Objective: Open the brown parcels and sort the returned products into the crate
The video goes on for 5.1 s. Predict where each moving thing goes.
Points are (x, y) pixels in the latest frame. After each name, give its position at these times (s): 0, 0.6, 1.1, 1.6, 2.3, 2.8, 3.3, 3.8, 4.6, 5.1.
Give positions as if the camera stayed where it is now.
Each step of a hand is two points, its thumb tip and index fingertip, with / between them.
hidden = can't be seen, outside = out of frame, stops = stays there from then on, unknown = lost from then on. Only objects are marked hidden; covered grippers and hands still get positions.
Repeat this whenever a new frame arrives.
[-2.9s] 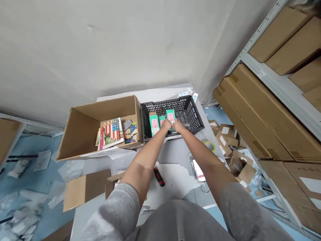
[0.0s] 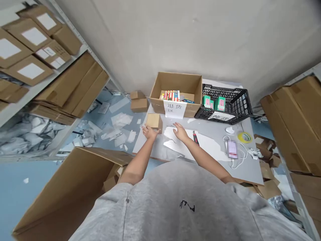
brown parcel with white label: (154, 123) (171, 132) (176, 133) stops
red and black utility knife: (196, 139) (196, 139) (196, 139) (195, 138) (184, 130) (174, 133) (174, 132) (175, 132) (188, 132) (183, 131)
left hand: (160, 130)/(145, 124) (161, 126)/(164, 132) (171, 136)/(166, 136) (174, 136)/(164, 136) stops
right hand: (174, 130)/(173, 124) (176, 137)/(183, 128) (183, 136)/(186, 132) (194, 142)/(197, 138) (184, 132)/(183, 128) (174, 133)/(170, 131) (175, 135)/(171, 131) (176, 135)/(172, 131) (191, 135)/(186, 132) (184, 133)/(182, 130)

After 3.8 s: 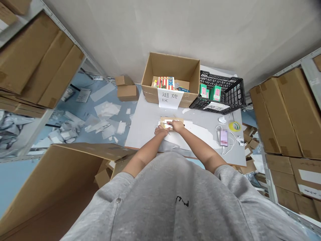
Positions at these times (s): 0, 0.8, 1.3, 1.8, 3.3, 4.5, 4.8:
red and black utility knife: (171, 123) (183, 123) (179, 122) (167, 122) (185, 126) (184, 133) (185, 131)
left hand: (170, 127)/(160, 127) (169, 127)/(159, 127) (170, 127)/(160, 127) (168, 128)/(159, 128) (164, 123)/(161, 119) (166, 129)/(163, 121) (166, 129)/(162, 122)
right hand: (171, 126)/(167, 122) (186, 126)/(181, 123) (180, 124)/(177, 121) (169, 128)/(164, 122) (180, 124)/(183, 124) (179, 129)/(181, 128) (180, 130)/(182, 128)

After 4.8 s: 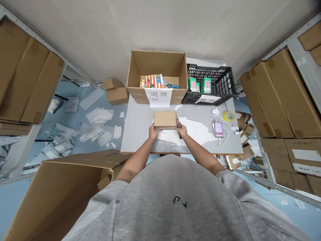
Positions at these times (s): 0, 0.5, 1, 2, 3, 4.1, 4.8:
brown parcel with white label: (165, 120) (167, 127) (167, 128) (166, 121) (168, 129) stops
red and black utility knife: (179, 129) (181, 128) (183, 132) (180, 126) (183, 129) (165, 128) (189, 131)
right hand: (174, 127)/(176, 126) (176, 128)/(179, 127) (177, 128)/(179, 128) (175, 122)/(177, 123) (179, 129)/(180, 130) (165, 130)/(161, 128) (186, 133)/(181, 128)

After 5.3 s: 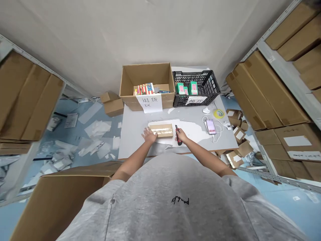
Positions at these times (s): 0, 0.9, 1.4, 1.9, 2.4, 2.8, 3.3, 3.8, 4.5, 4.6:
red and black utility knife: (178, 136) (174, 138) (170, 138) (171, 137) (177, 134) (175, 132) (179, 138) (176, 137) (176, 134) (175, 133)
left hand: (157, 132)/(150, 128) (170, 130)/(170, 124) (170, 130)/(170, 124) (170, 127)/(169, 125) (171, 130)/(170, 124) (170, 136)/(169, 129) (172, 137)/(169, 131) (172, 137)/(170, 133) (166, 123)/(157, 119) (164, 121)/(155, 118)
right hand: (177, 131)/(176, 130) (173, 131)/(173, 134) (172, 131)/(170, 134) (171, 130)/(170, 133) (174, 129)/(174, 131) (170, 129)/(172, 129) (175, 134)/(175, 130) (174, 135)/(173, 131) (172, 132)/(174, 130) (171, 132)/(173, 130)

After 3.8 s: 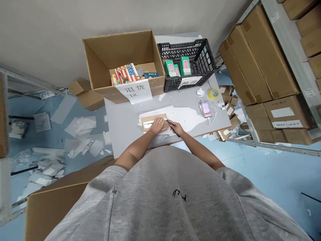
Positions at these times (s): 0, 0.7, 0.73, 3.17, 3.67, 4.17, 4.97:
red and black utility knife: (173, 127) (172, 123) (171, 123) (162, 127) hidden hidden (173, 123)
left hand: (168, 128)/(165, 123) (159, 113)/(148, 109) (157, 111)/(145, 109) (161, 117)/(158, 112) (159, 116)/(157, 114) (162, 122)/(160, 114) (166, 127)/(162, 121)
right hand: (170, 125)/(168, 121) (168, 123)/(169, 120) (167, 122)/(168, 120) (162, 118)/(161, 122) unknown

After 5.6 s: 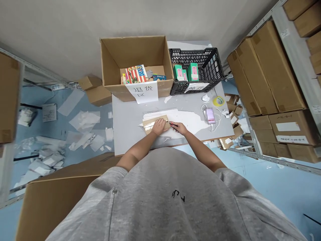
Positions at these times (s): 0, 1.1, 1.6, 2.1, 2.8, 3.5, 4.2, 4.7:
left hand: (169, 129)/(166, 124) (154, 130)/(153, 118) (147, 125)/(144, 118) (147, 115)/(146, 117) (147, 115)/(145, 109) (139, 123)/(135, 119) (145, 123)/(140, 119) (155, 131)/(149, 116)
right hand: (172, 126)/(170, 123) (164, 125)/(163, 120) (167, 128)/(163, 128) (166, 133)/(161, 126) (160, 126)/(166, 118) (172, 116)/(170, 115) (167, 118)/(174, 113) (161, 129)/(160, 114)

